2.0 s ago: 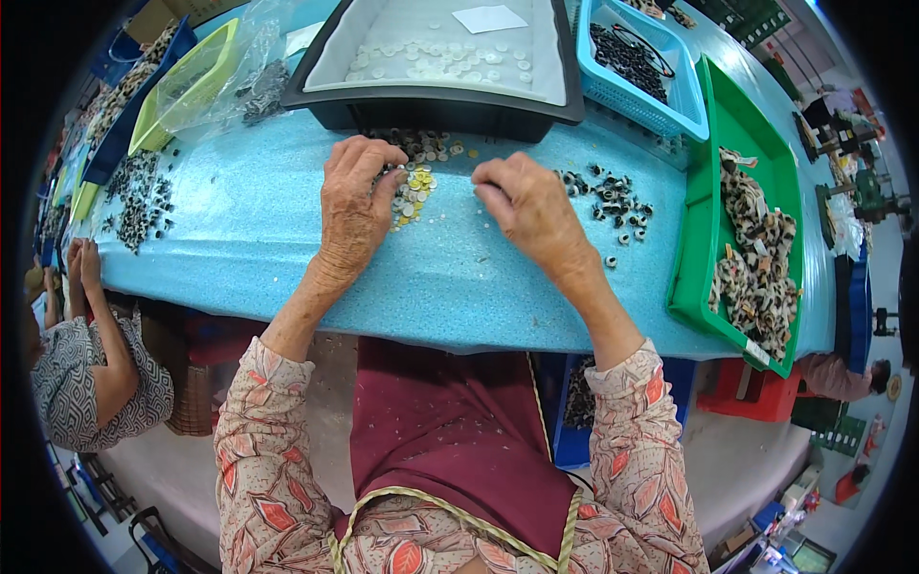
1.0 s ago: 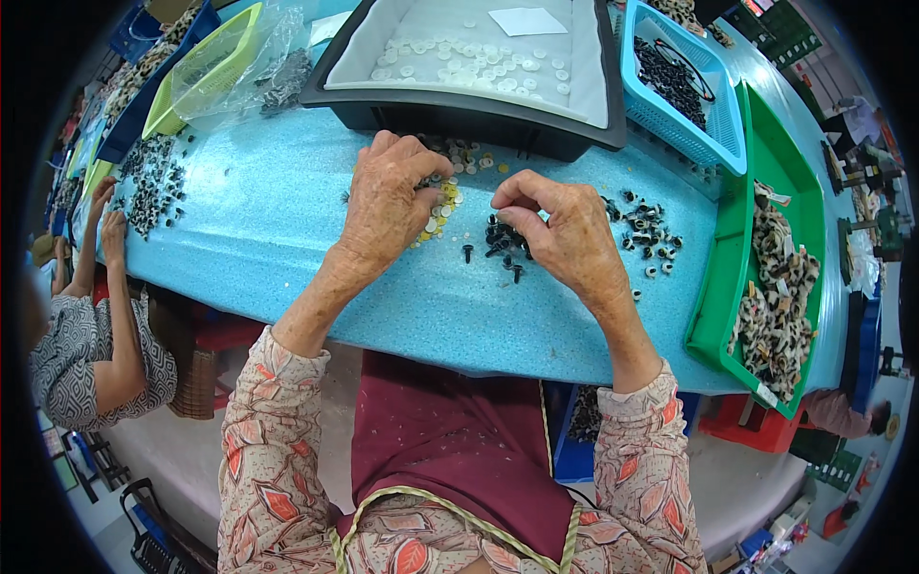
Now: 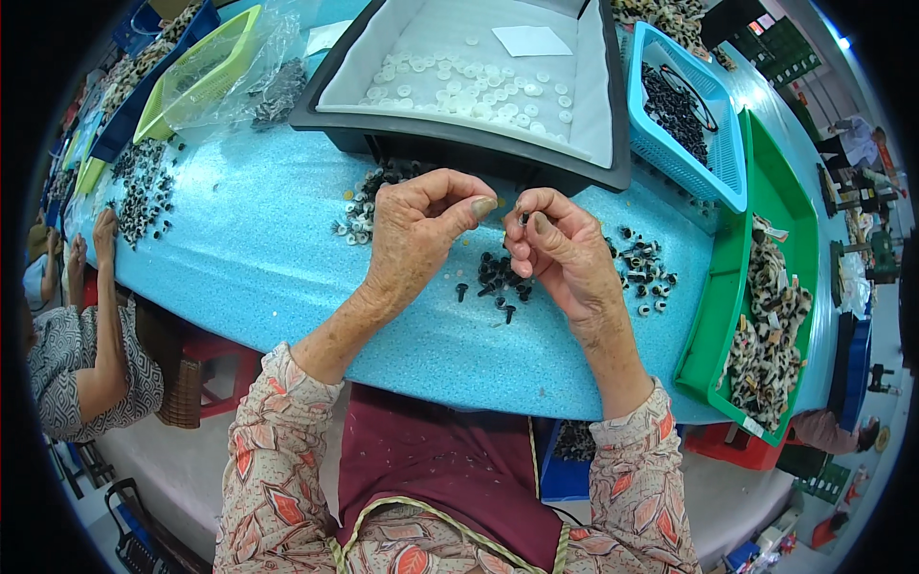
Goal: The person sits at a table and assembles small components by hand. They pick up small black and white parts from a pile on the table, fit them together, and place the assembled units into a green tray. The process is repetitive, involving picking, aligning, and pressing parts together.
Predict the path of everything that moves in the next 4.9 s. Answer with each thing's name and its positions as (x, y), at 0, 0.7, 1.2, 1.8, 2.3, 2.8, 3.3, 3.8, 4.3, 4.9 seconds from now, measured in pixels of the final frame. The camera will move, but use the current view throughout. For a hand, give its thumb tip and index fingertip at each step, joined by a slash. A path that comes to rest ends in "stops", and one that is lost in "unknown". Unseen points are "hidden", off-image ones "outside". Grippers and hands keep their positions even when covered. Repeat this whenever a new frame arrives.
black plastic toy eye with stem: (524, 218) (513, 222) (510, 219) (507, 226) (508, 225) (509, 224) (499, 231) (482, 238) (480, 234) hidden
small yellow disc: (498, 204) (505, 214) (500, 217) (503, 225) (505, 224) (508, 223) (498, 229) (481, 235) hidden hidden
left hand: (486, 204)/(487, 199) (493, 211)/(495, 205) (493, 208)/(499, 210) (495, 213)/(500, 211) (499, 221)/(491, 227) (425, 189)/(422, 184) (401, 233)/(407, 222) (463, 218)/(461, 218) (454, 216)/(457, 214) (424, 190)/(413, 170)
right hand: (536, 213)/(520, 210) (520, 230)/(516, 216) (519, 223)/(517, 216) (511, 231)/(513, 223) (499, 230)/(500, 221) (511, 225)/(518, 219) (499, 234)/(506, 226) (484, 243)/(490, 215) (480, 247)/(480, 225) (461, 247)/(473, 239)

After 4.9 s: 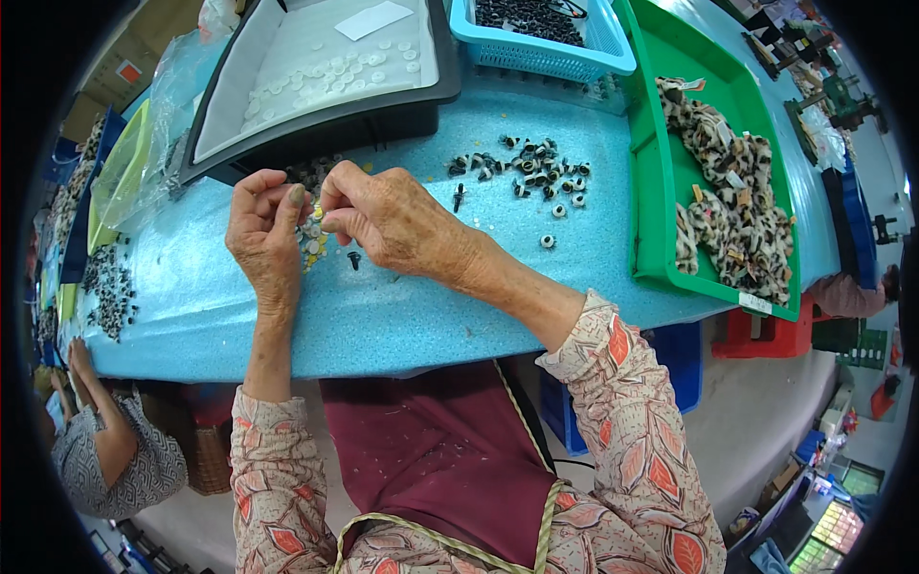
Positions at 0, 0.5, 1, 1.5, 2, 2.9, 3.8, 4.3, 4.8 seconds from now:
black plastic toy eye with stem: (458, 197) (458, 197) (463, 203) (411, 190) (363, 175) hidden hidden (348, 205) (347, 209)
left hand: (296, 189)/(281, 177) (313, 189)/(297, 176) (326, 196)/(321, 193) (358, 259)/(356, 246) (338, 235)/(334, 226) (316, 236)/(307, 237) (301, 201)/(306, 210) (310, 196)/(331, 201) (328, 195)/(345, 204)
right hand: (330, 221)/(339, 209) (461, 178)/(465, 174) (479, 203)/(466, 195) (415, 191)/(404, 178) (362, 174)/(355, 164) (356, 191)/(353, 186) (377, 183)/(373, 177) (349, 212)/(348, 197) (347, 220)/(346, 210)

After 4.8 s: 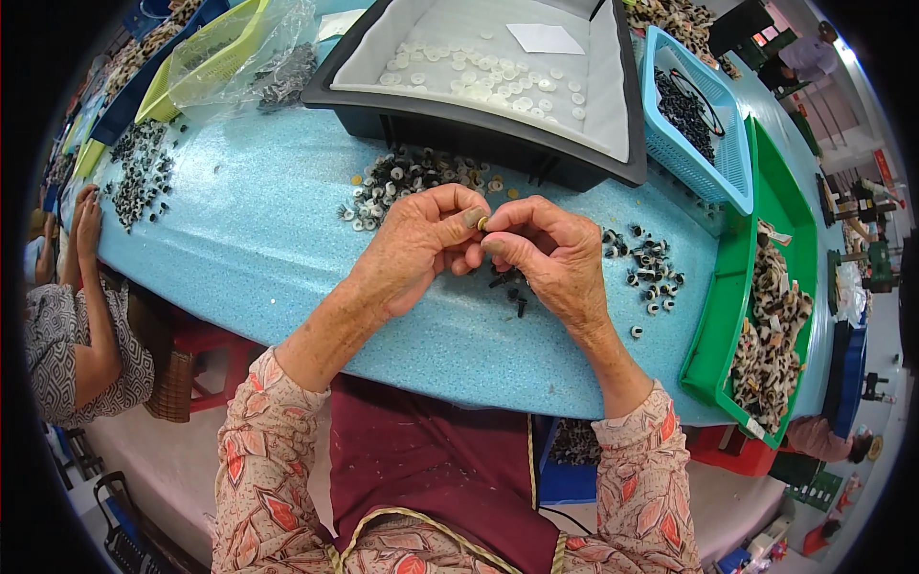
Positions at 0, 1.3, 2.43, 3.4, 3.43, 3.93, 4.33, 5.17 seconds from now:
left hand: (478, 204)/(488, 221) (460, 182)/(499, 165) (493, 240)/(487, 224) (488, 222)/(493, 213) (487, 221)/(493, 211) (488, 229)/(488, 222) (490, 236)/(488, 229) (484, 208)/(474, 200)
right hand: (489, 240)/(490, 228) (500, 227)/(501, 223) (505, 225)/(508, 218) (504, 235)/(506, 219) (503, 234)/(506, 218) (503, 235)/(504, 220) (500, 240)/(499, 229) (507, 232)/(505, 220)

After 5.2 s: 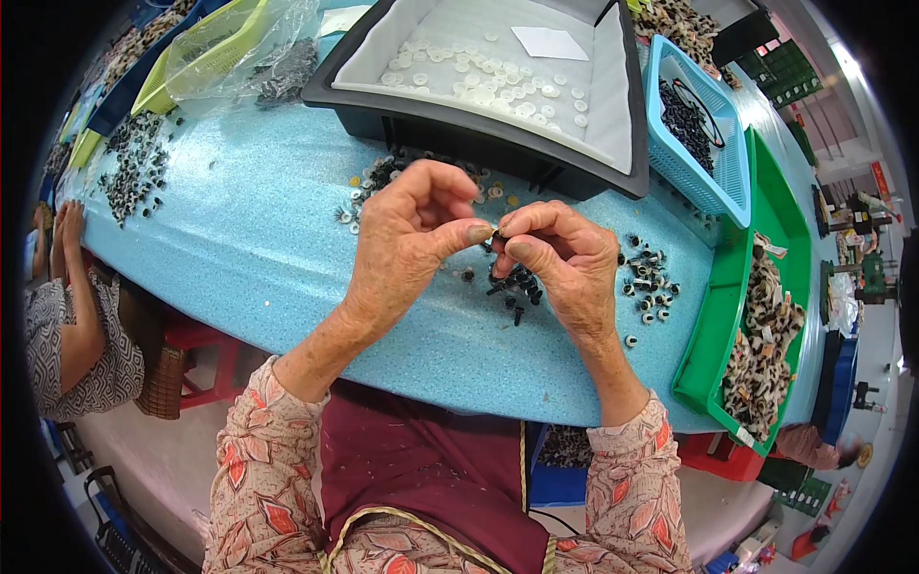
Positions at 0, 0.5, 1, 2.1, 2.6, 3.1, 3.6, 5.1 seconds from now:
left hand: (485, 217)/(474, 207) (495, 237)/(496, 222) (492, 245)/(485, 226) (481, 222)/(483, 210) (493, 245)/(491, 225) (486, 236)/(490, 229) (489, 248)/(494, 227) (488, 243)/(484, 221)
right hand: (508, 242)/(505, 229) (504, 244)/(512, 227) (503, 246)/(510, 225) (508, 241)/(514, 221) (499, 249)/(522, 202) (499, 253)/(514, 206) (501, 254)/(519, 202) (501, 257)/(512, 195)

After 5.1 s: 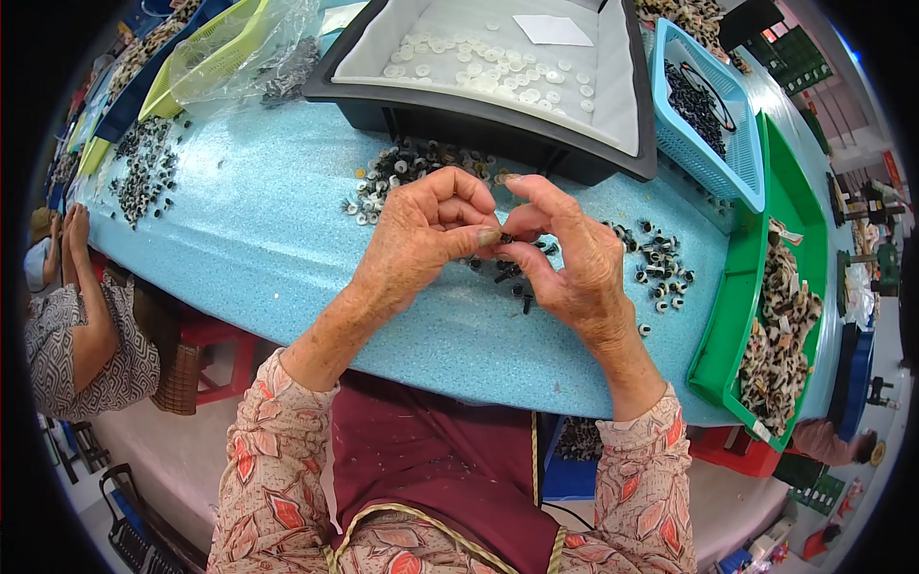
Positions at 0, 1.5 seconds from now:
left hand: (495, 230)/(491, 207) (416, 228)/(419, 216)
right hand: (508, 244)/(516, 179) (517, 236)/(516, 215)

